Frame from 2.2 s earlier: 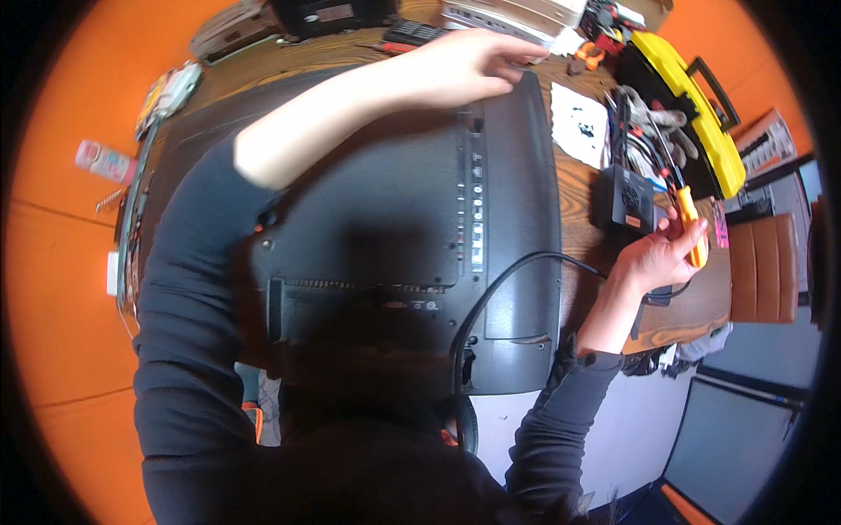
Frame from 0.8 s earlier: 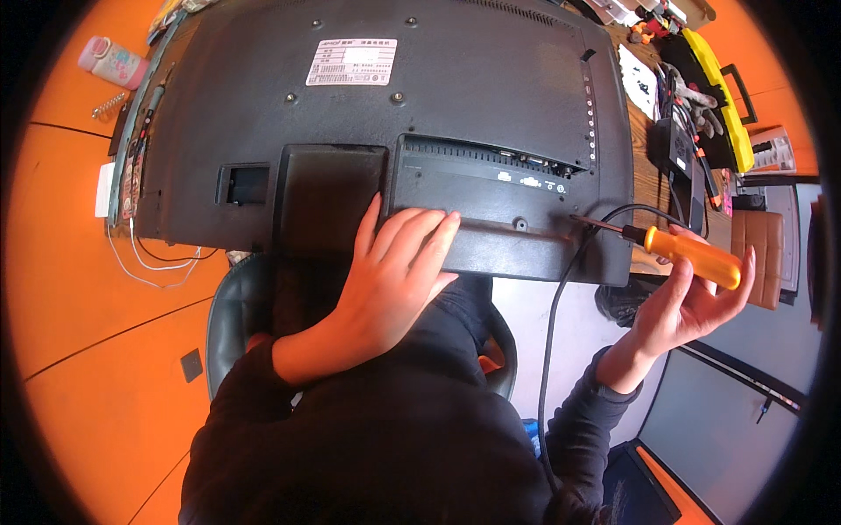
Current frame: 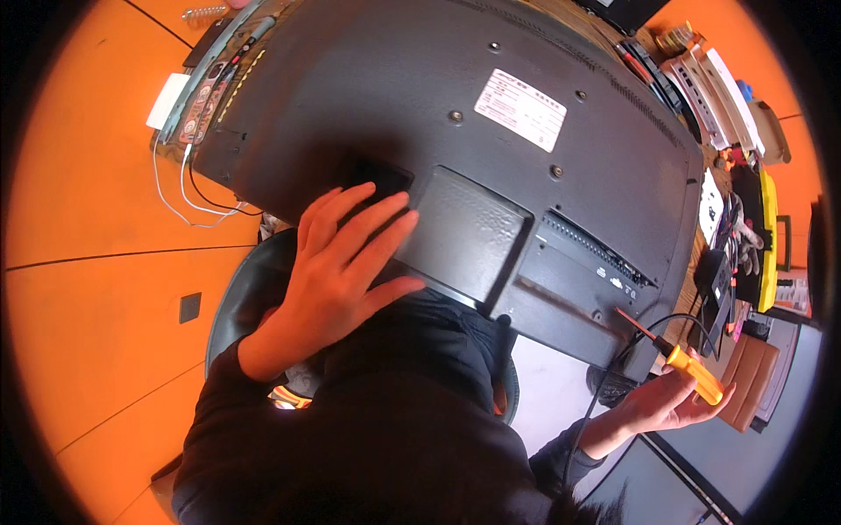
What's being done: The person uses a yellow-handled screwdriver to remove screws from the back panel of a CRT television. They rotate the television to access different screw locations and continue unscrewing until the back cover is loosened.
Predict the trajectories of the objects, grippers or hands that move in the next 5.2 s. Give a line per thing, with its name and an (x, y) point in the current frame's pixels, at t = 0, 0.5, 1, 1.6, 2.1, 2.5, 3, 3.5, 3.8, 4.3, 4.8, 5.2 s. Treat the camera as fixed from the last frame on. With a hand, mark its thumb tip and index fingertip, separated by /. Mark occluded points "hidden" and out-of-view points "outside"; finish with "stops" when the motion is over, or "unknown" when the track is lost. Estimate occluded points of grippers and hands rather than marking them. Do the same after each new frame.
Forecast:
yellow-handled screwdriver: (681, 360) (685, 352) (685, 322) (582, 3) outside outside (300, 29) (270, 54) (265, 56) (284, 54) (245, 84) (223, 81)
left hand: (407, 278)/(411, 225) (391, 285)/(391, 206) (412, 278)/(405, 221) (348, 246)/(342, 198) (339, 271)/(353, 221) (359, 271)/(355, 240) (359, 256)/(374, 232) (348, 245)/(356, 207) (356, 254)/(361, 205) (355, 254)/(361, 205) (350, 254)/(355, 202) (322, 236)/(324, 198)
right hand: (698, 376)/(732, 385) (703, 375)/(734, 378) (706, 335)/(740, 341) unknown

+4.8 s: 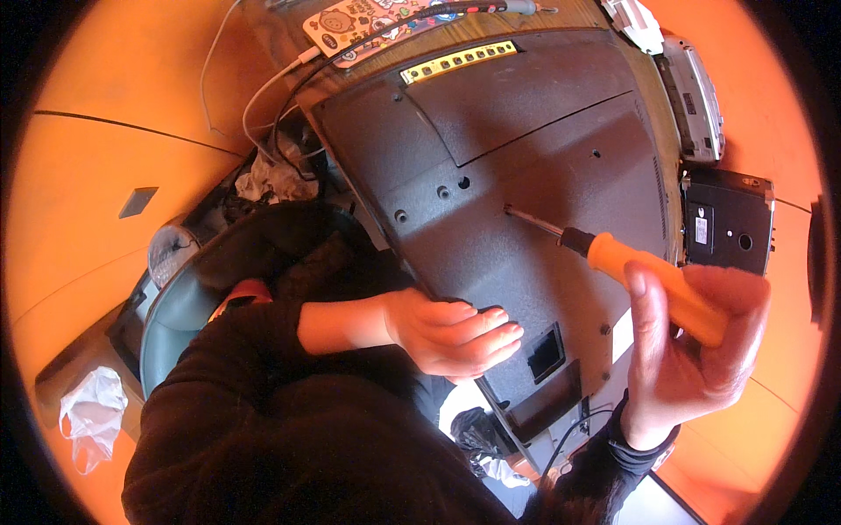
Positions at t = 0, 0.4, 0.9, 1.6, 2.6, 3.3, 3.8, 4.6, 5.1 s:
yellow-handled screwdriver: (618, 259) (620, 229) (631, 200) (641, 217) (646, 234) (641, 225) (633, 237) (642, 233) (636, 223)
left hand: (477, 374)/(511, 338) (483, 367)/(515, 346) (530, 208)/(534, 193) (527, 207)/(536, 181) (517, 202)/(535, 191) (512, 203)/(530, 183) (522, 213)/(535, 190) (508, 196)/(528, 172) (481, 189)/(489, 178)
right hand: (637, 267)/(690, 265) (639, 252)/(673, 240) (639, 220)/(654, 188) (650, 243)/(665, 210) (663, 253)/(674, 225) (661, 244)/(666, 218) (664, 246)/(666, 224) (655, 256)/(681, 220) (651, 237)/(674, 209)

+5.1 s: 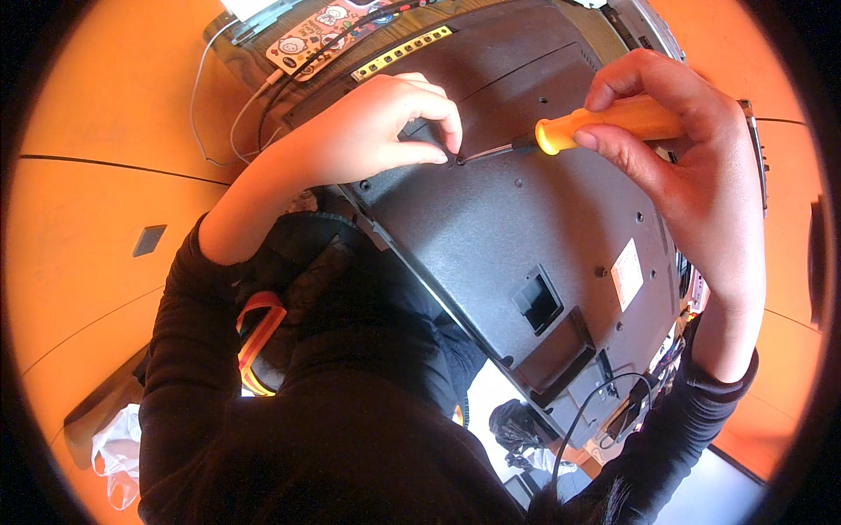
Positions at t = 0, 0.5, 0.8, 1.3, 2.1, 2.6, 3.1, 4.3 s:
yellow-handled screwdriver: (565, 133) (551, 132) (543, 133) (548, 131) (553, 128) (596, 96) (719, 128) (625, 386)
small black screw: (460, 161) hidden hidden hidden hidden (456, 116) (436, 104) hidden
left hand: (439, 156)/(442, 144) (469, 165)/(478, 149) (474, 167)/(488, 140) (477, 165)/(488, 140) (479, 168)/(483, 149) (458, 146)/(472, 125) (434, 98)/(468, 83) (611, 288)/(648, 295)
right hand: (585, 141)/(600, 109) (566, 125)/(582, 93) (571, 127)/(579, 92) (588, 133)/(578, 90) (605, 132)/(595, 100) (681, 123)/(660, 80) (773, 166)/(756, 146) (616, 347)/(633, 331)

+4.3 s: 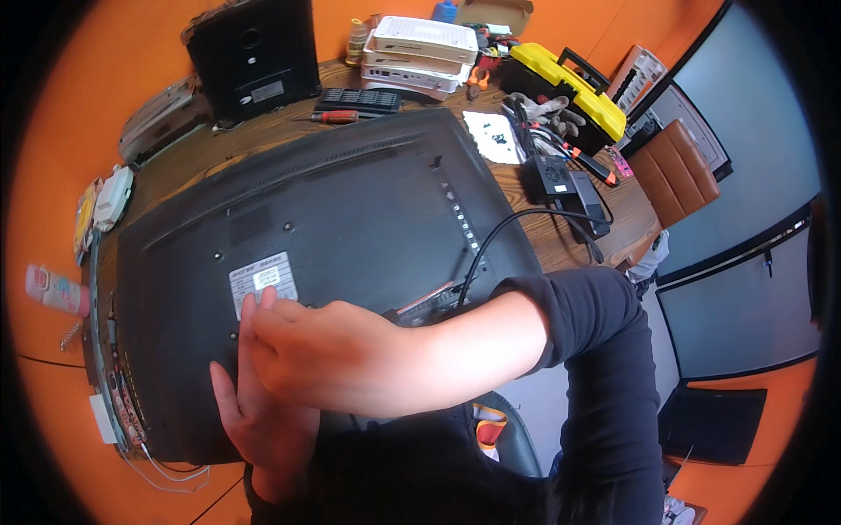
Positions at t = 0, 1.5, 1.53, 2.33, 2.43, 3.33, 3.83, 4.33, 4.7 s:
yellow-handled screwdriver: (410, 307) (462, 123) (456, 131) (472, 132) (471, 131) (124, 166) (155, 172) (167, 122) (329, 101)
left hand: (222, 358)/(247, 298) (227, 301)/(206, 252) (229, 301)/(208, 252) (146, 272)/(153, 255) (146, 273)/(154, 254) (143, 284)/(136, 256) (141, 286)/(137, 258) (140, 278)/(147, 258) (144, 268)/(148, 253)
right hand: (292, 355)/(271, 336) (475, 121)/(451, 114) (470, 127)/(442, 121) (475, 138)/(448, 131) (475, 138)/(450, 131) (119, 146)/(126, 149) (150, 148)/(156, 155) (158, 71)/(168, 68) (307, 69)/(324, 38)

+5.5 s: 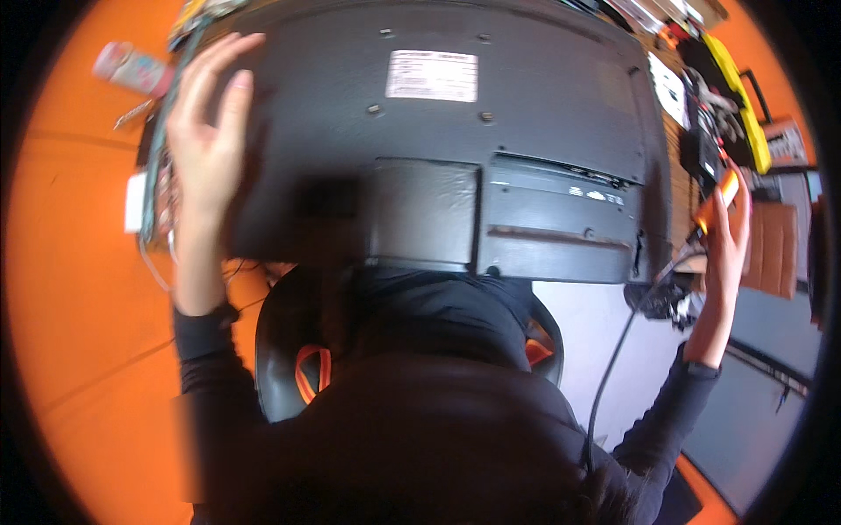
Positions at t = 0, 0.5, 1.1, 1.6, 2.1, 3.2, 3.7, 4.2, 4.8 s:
yellow-handled screwdriver: (706, 220) (700, 280) (675, 388) (671, 392) (670, 391) (714, 277) (714, 247) stops
black television: (427, 131) (427, 131) (427, 131) (427, 131) (427, 131) (427, 131) (427, 131) (459, 115) (456, 119)
left hand: (231, 81)/(242, 51) (293, 253)/(289, 233) (615, 274)/(620, 223) (613, 298)/(625, 270) (584, 362)/(605, 330) (543, 277)/(578, 228) (539, 267)/(568, 220) (542, 265)/(556, 232) (542, 272)/(556, 236)
right hand: (720, 190)/(732, 163) (723, 272)/(734, 252) (697, 384)/(709, 360) (686, 393)/(696, 374) (685, 391)/(694, 372) (706, 284)/(707, 288) (700, 262)/(710, 256) (652, 274)/(649, 252) (657, 281)/(649, 257)

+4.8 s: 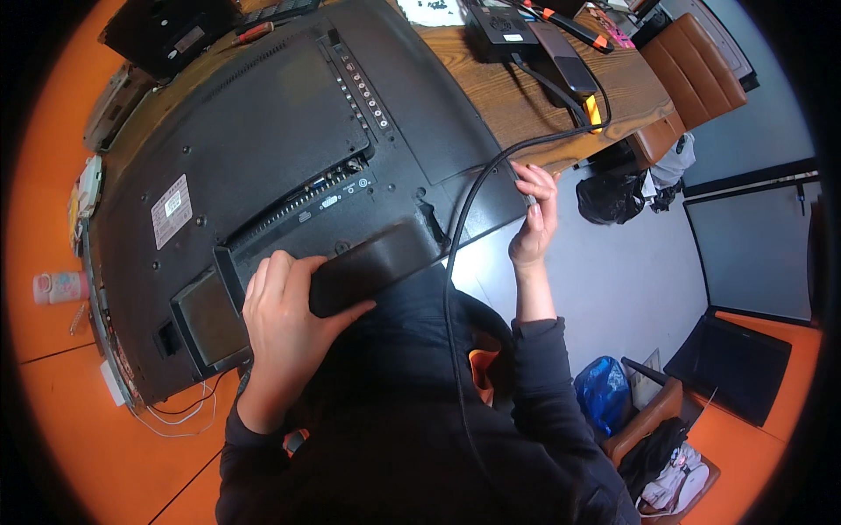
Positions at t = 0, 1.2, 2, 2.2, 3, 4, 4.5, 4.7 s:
black television: (282, 186) (281, 184) (282, 194) (280, 201) (307, 232) (312, 244) (289, 219) (291, 217)
left hand: (351, 298)/(322, 264) (373, 303)/(333, 268) (373, 312)/(331, 275) (368, 313)/(330, 273) (334, 62)/(337, 51) (337, 86)/(327, 72) (329, 83)/(319, 72) (332, 81)/(320, 69)
right hand: (535, 205)/(514, 185) (542, 207)/(525, 188) (541, 213)/(524, 196) (540, 216)/(524, 197) (550, 239)/(537, 220) (553, 250)/(534, 228) (538, 227)/(524, 214) (596, 195)/(595, 185)

